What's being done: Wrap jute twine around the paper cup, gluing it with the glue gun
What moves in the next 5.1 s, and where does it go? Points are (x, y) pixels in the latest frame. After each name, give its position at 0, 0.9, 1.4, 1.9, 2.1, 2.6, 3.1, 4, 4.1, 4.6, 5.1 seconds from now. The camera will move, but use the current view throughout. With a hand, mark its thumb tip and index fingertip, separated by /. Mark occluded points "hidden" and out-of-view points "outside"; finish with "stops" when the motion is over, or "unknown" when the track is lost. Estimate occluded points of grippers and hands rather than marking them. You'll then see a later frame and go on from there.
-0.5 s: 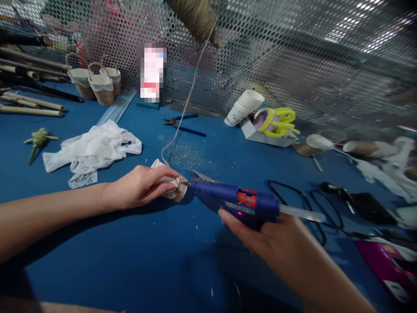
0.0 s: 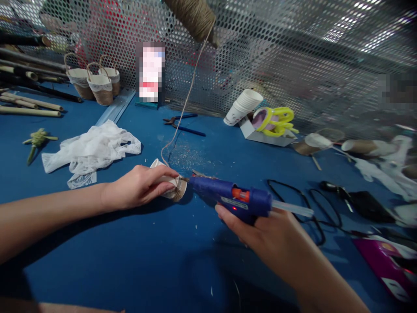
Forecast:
white paper cup partly wrapped in twine: (172, 185) (172, 185) (172, 186) (171, 185) (171, 186) (172, 184) (171, 182) (171, 185) (171, 185) (172, 187) (177, 198)
blue hot glue gun: (232, 197) (233, 197) (230, 193) (228, 189) (226, 189) (233, 196) (234, 204) (225, 185) (229, 180) (229, 154) (228, 159)
left hand: (169, 184)/(177, 177) (170, 184)/(177, 177) (170, 187)/(178, 179) (171, 186)/(177, 180) (172, 186)/(178, 179) (169, 182)/(176, 177) (169, 180)/(174, 174) (170, 184)/(176, 177) (169, 185)/(177, 179) (173, 196)/(181, 186) (178, 222)/(186, 208)
right hand: (221, 211)/(225, 230) (223, 207)/(236, 236) unknown

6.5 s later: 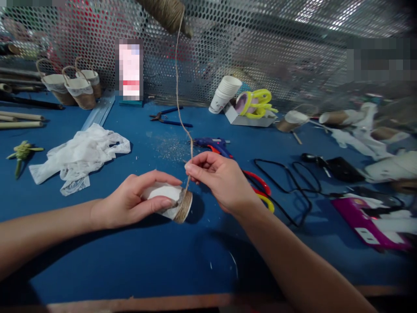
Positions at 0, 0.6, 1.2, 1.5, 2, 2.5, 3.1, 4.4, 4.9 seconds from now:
white paper cup partly wrapped in twine: (169, 197) (170, 197) (160, 177) (160, 176) (161, 178) (168, 176) (167, 182) stops
blue hot glue gun: (215, 144) (215, 144) (215, 144) (215, 144) (215, 144) (215, 144) (215, 144) (213, 145) (243, 150)
jute twine: (179, 109) (177, 104) (170, 95) stops
left hand: (170, 200)/(178, 184) (168, 201)/(176, 187) (162, 163)/(164, 160) (161, 162)/(164, 160) (162, 167)/(167, 162) (163, 185)/(173, 164) (169, 179)/(177, 167) (164, 183)/(174, 178) (161, 180)/(170, 173)
right hand: (185, 166)/(189, 167) (177, 172)/(183, 173) (188, 159)/(187, 164) (170, 182)/(175, 179) (173, 182)/(177, 182) (184, 166)/(186, 175) (183, 176)/(187, 181) (219, 155)/(219, 153) (227, 166)/(223, 168)

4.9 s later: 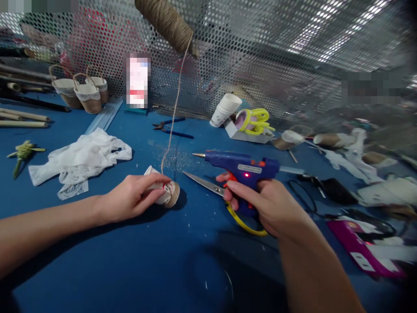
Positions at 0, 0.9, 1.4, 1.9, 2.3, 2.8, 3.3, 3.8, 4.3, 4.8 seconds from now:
blue hot glue gun: (242, 167) (225, 197) (225, 198) (226, 204) (225, 196) (219, 189) (223, 190) (224, 191) (227, 198) (226, 196)
right hand: (226, 181)/(222, 183) (212, 210)/(231, 235) (211, 211)/(232, 237) (213, 216)/(227, 236) (211, 209)/(231, 233) (207, 200)/(234, 220) (211, 202)/(238, 225) (212, 203)/(239, 226) (214, 212)/(243, 243) (214, 208)/(241, 237)

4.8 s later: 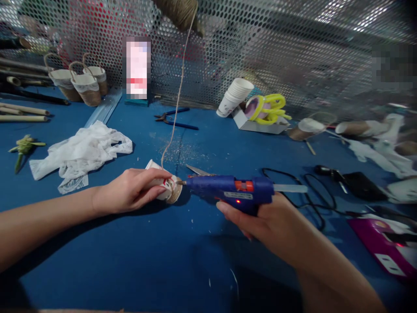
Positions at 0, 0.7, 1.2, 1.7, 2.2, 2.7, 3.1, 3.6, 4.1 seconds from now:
blue hot glue gun: (233, 191) (225, 183) (232, 190) (234, 195) (226, 183) (230, 182) (218, 181) (241, 137) (223, 148)
left hand: (162, 187)/(171, 178) (164, 192)/(173, 182) (161, 185)/(170, 177) (161, 184)/(170, 174) (162, 187)/(172, 179) (162, 190)/(171, 180) (163, 189)/(172, 181) (160, 194)/(171, 184) (162, 199)/(173, 187)
right hand: (219, 204)/(249, 235) (210, 194)/(239, 215) (217, 203)/(243, 230) (217, 209)/(246, 239) (212, 194)/(237, 215) (215, 194)/(245, 221) (207, 194)/(234, 216) (234, 142)/(238, 154) (217, 142)/(219, 151)

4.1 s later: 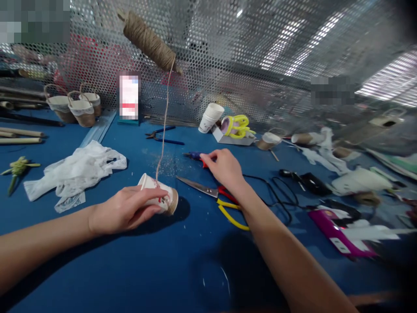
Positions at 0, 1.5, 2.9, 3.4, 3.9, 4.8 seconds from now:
white paper cup partly wrapped in twine: (160, 196) (163, 208) (162, 208) (161, 206) (157, 188) (156, 189)
jute twine: (166, 115) (176, 125) (172, 125) (171, 124) (167, 121) (167, 121)
left hand: (158, 205)/(166, 195) (162, 214)/(171, 198) (159, 218)/(170, 207) (158, 212)/(169, 199) (157, 194)/(162, 180) (156, 181)/(160, 174)
right hand: (200, 155)/(203, 162) (178, 172)/(183, 181) (166, 184)/(172, 193) (165, 185)/(169, 195) (173, 188)/(178, 195) (165, 207)/(173, 205)

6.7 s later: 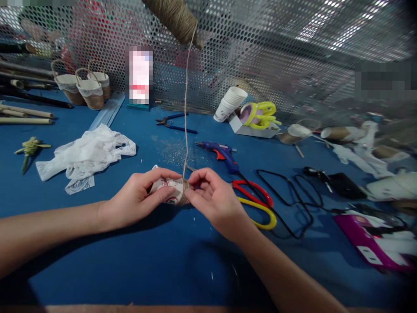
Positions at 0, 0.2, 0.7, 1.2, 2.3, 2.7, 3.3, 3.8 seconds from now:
white paper cup partly wrapped in twine: (171, 190) (172, 190) (172, 192) (173, 197) (171, 193) (172, 197) stops
jute twine: (186, 104) (186, 105) (191, 105) (191, 106) (188, 104) (189, 103) (171, 97) (180, 98)
left hand: (172, 188)/(180, 179) (171, 191)/(181, 182) (173, 188)/(180, 181) (174, 193)/(182, 185) (172, 188)/(185, 176) (172, 193)/(185, 184) (173, 201)/(182, 201) (172, 198)/(176, 192)
right hand: (185, 191)/(192, 184) (187, 184)/(192, 180) (187, 180)/(190, 181) (186, 181)/(190, 184) (177, 198)/(176, 179) (189, 154)/(182, 158) (159, 171)/(165, 177) (163, 152)/(168, 161)

